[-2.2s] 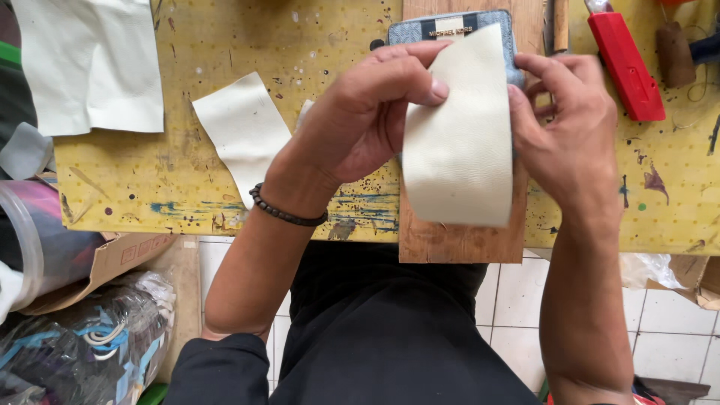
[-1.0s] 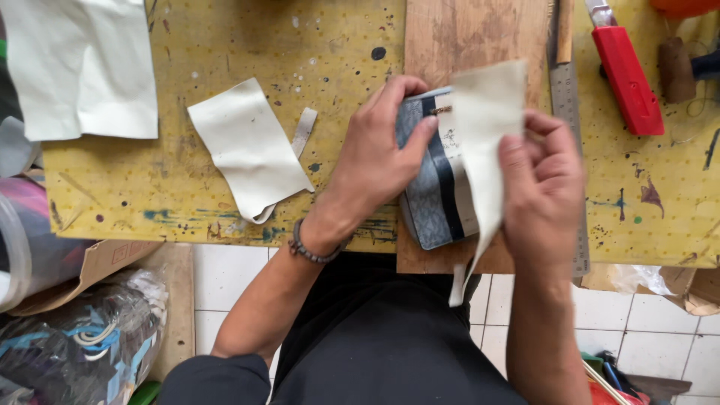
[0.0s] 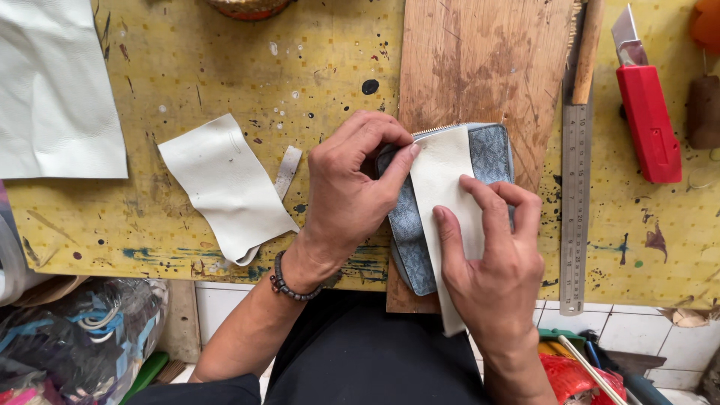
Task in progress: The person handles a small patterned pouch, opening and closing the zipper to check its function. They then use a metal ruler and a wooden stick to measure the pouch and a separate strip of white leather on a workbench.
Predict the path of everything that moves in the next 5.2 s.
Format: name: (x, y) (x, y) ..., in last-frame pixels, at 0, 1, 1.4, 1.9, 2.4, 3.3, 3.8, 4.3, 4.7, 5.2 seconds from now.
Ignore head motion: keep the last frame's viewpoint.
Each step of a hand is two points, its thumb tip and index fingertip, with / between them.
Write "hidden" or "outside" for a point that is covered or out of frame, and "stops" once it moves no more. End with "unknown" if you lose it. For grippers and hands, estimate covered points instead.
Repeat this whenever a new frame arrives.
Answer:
blue patterned zip pouch: (450, 207) (451, 206) (451, 206) (451, 206) (451, 206) (404, 198) (346, 181) (377, 191) (404, 214) (431, 215)
long white leather strip: (452, 219) (458, 213) (460, 215) (463, 226) (459, 229) (561, 200) (506, 172) (513, 155) stops
metal ruler: (576, 169) (576, 169) (576, 169) (576, 169) (576, 169) hidden hidden (575, 155) (585, 200) (551, 241)
wooden-handled brush: (589, 39) (589, 39) (589, 39) (589, 39) (589, 39) (589, 39) (589, 39) (589, 39) (589, 23) (589, 139)
left hand: (414, 142)/(407, 152) (434, 170)/(432, 156) (434, 175)/(432, 157) (436, 196)/(439, 191) (435, 180)/(413, 126) (362, 167)/(371, 136) (326, 113)/(336, 93) (362, 156)/(351, 95) (379, 169)/(349, 129) (396, 174)/(396, 149)
right hand: (441, 208)/(465, 182) (447, 198)/(469, 176) (446, 200)/(468, 179) (450, 201)/(469, 183) (445, 202)/(468, 178) (577, 109)/(599, 102) (553, 51)/(556, 43) (564, 180)/(605, 153) (580, 207)/(584, 206) (537, 271)/(575, 220)

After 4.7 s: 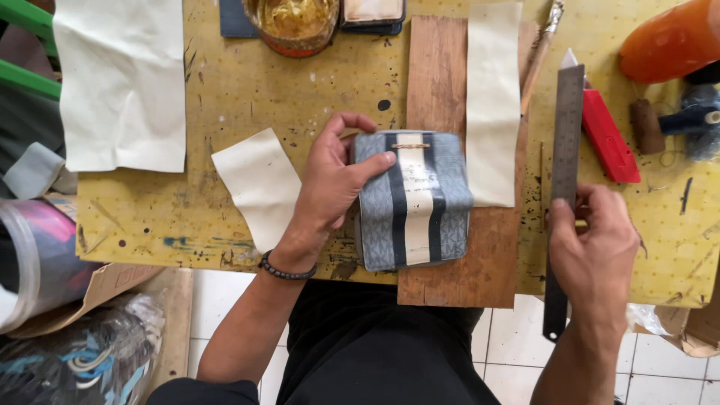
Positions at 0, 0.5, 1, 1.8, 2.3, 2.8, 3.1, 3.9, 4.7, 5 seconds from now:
blue patterned zip pouch: (414, 199) (436, 196) (437, 198) (442, 196) (444, 201) (434, 205) (437, 208) stops
metal ruler: (564, 197) (538, 223) (486, 251) (472, 273) (501, 266) (535, 239) (538, 234) stops
wooden-handled brush: (540, 56) (525, 88) stops
left hand: (394, 159)/(371, 130) (408, 159)/(407, 141) (415, 169)/(413, 148) (412, 177)/(416, 160) (415, 179)/(417, 145) (425, 178)/(431, 126) (428, 180)/(435, 127) (432, 183)/(435, 135) (429, 187)/(433, 137) (429, 185)/(429, 135)
right hand: (559, 199)/(564, 200) (529, 244)/(554, 200) (473, 269)/(490, 227) (465, 283)/(480, 245) (484, 283)/(505, 244) (525, 244)/(528, 210) (530, 236)/(534, 205) (534, 235)/(539, 202) stops

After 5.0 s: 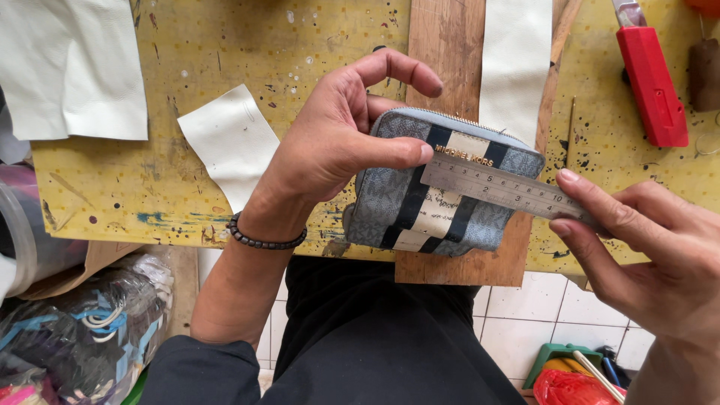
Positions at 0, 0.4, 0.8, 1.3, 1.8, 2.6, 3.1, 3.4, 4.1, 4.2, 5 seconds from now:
blue patterned zip pouch: (443, 183) (444, 182) (443, 183) (445, 183) (445, 183) (443, 180) (443, 180) (441, 179) (441, 179) (436, 175) (361, 133)
metal ruler: (562, 205) (563, 204) (561, 204) (561, 203) (560, 200) (560, 197) (561, 196) (564, 195) (563, 194) (565, 194) (637, 195)
left hand: (431, 157)/(434, 92) (434, 154)/(429, 101) (434, 156)/(429, 101) (435, 156)/(430, 102) (435, 154)/(431, 100) (428, 142)/(431, 93) (432, 151)/(432, 93) (432, 140)/(430, 88) (431, 142)/(429, 86) (426, 136)/(423, 83) (477, 179)/(479, 144)
right hand: (554, 216)/(569, 173) (551, 216)/(570, 172) (551, 215)/(567, 173) (550, 215)/(567, 172) (550, 213)/(564, 171) (549, 208)/(562, 166) (546, 206)/(560, 164) (542, 203)/(555, 163) (539, 202)/(553, 161) (540, 204)/(554, 162) (602, 177)/(628, 146)

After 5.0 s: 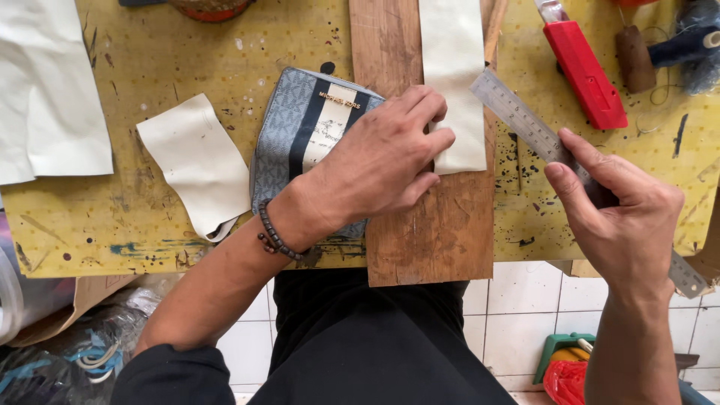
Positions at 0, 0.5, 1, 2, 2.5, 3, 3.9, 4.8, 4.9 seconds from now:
long white leather strip: (454, 70) (427, 144) (426, 209) (426, 205) stops
metal ruler: (583, 178) (571, 181) (562, 184) (554, 185) (544, 155) (542, 144) (541, 136) (550, 135) (548, 133)
thin wooden stick: (519, 163) (519, 163) (519, 163) (519, 163) (519, 163) (519, 163) (519, 163) (491, 79) (488, 70)
left hand: (435, 179)/(431, 145) (432, 246)/(416, 246) (399, 105)/(410, 108) (418, 140)/(420, 111) (417, 151)/(417, 110) (412, 160)/(415, 98) (406, 161)/(425, 132) stops
right hand: (550, 164)/(568, 132) (542, 170)/(558, 137) (537, 174)/(553, 141) (514, 186)/(525, 150) (507, 161)/(512, 124) (508, 152)/(509, 118) (514, 147)/(512, 112) (519, 100)/(529, 105) (521, 95)/(528, 101)

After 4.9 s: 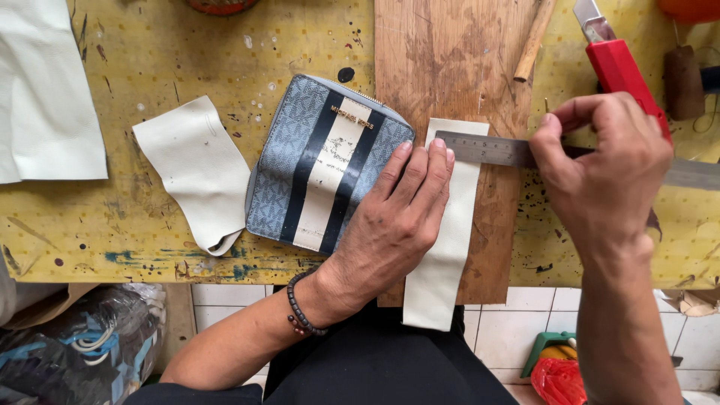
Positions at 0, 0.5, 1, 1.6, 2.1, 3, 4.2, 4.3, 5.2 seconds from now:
thin wooden stick: (548, 118) hidden hidden hidden hidden (557, 147) (523, 117) (519, 116) (557, 121)
right hand: (555, 115)/(563, 123) (515, 163)/(544, 143) (524, 163)/(533, 136) (524, 166)/(531, 141) (526, 166)/(531, 141) (556, 181)/(530, 134) (488, 131)/(474, 135) (479, 133)/(465, 134) (513, 137)/(500, 141)

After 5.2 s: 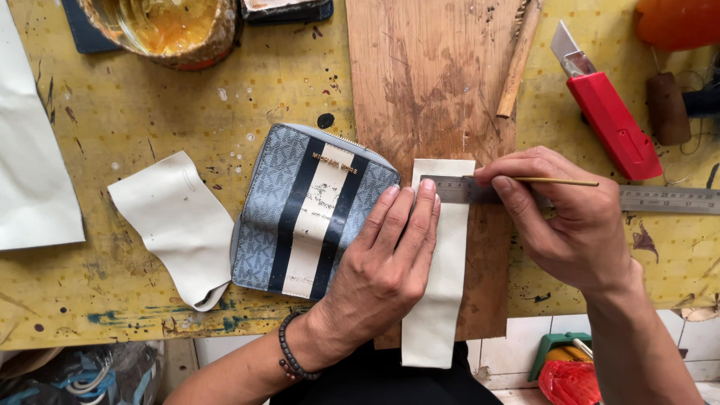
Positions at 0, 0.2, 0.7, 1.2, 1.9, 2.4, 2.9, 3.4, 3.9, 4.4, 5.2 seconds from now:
blue patterned zip pouch: (314, 213) (314, 213) (314, 213) (314, 213) (314, 213) (314, 213) (312, 234) (302, 218) (326, 255) (330, 276) (335, 287)
metal ruler: (576, 196) (576, 196) (576, 196) (576, 196) (572, 199) (579, 208) (536, 250) (497, 280) (472, 278) (474, 272) (465, 282)
thin wooden stick: (540, 180) (520, 180) (497, 181) (507, 182) (544, 192) (544, 202) (524, 241) (479, 268) (442, 271) (449, 275) (446, 294)
left hand: (422, 235)/(437, 199) (423, 233)/(436, 197) (421, 235)/(435, 196) (422, 234)/(438, 198) (405, 244)/(426, 218) (372, 261)/(358, 200) (326, 189)/(317, 157) (262, 150)/(269, 167) (278, 231)/(289, 234) (277, 276)/(290, 264) (295, 310)/(300, 282)
right hand: (498, 178)/(486, 181) (482, 179)/(467, 179) (456, 180)/(442, 176) (465, 182)/(453, 178) (521, 210)/(530, 173) (541, 216)/(538, 171) (527, 262)/(518, 214) (491, 291)/(477, 232) (453, 278)/(437, 239) (451, 277)/(435, 244) (453, 294)/(422, 264)

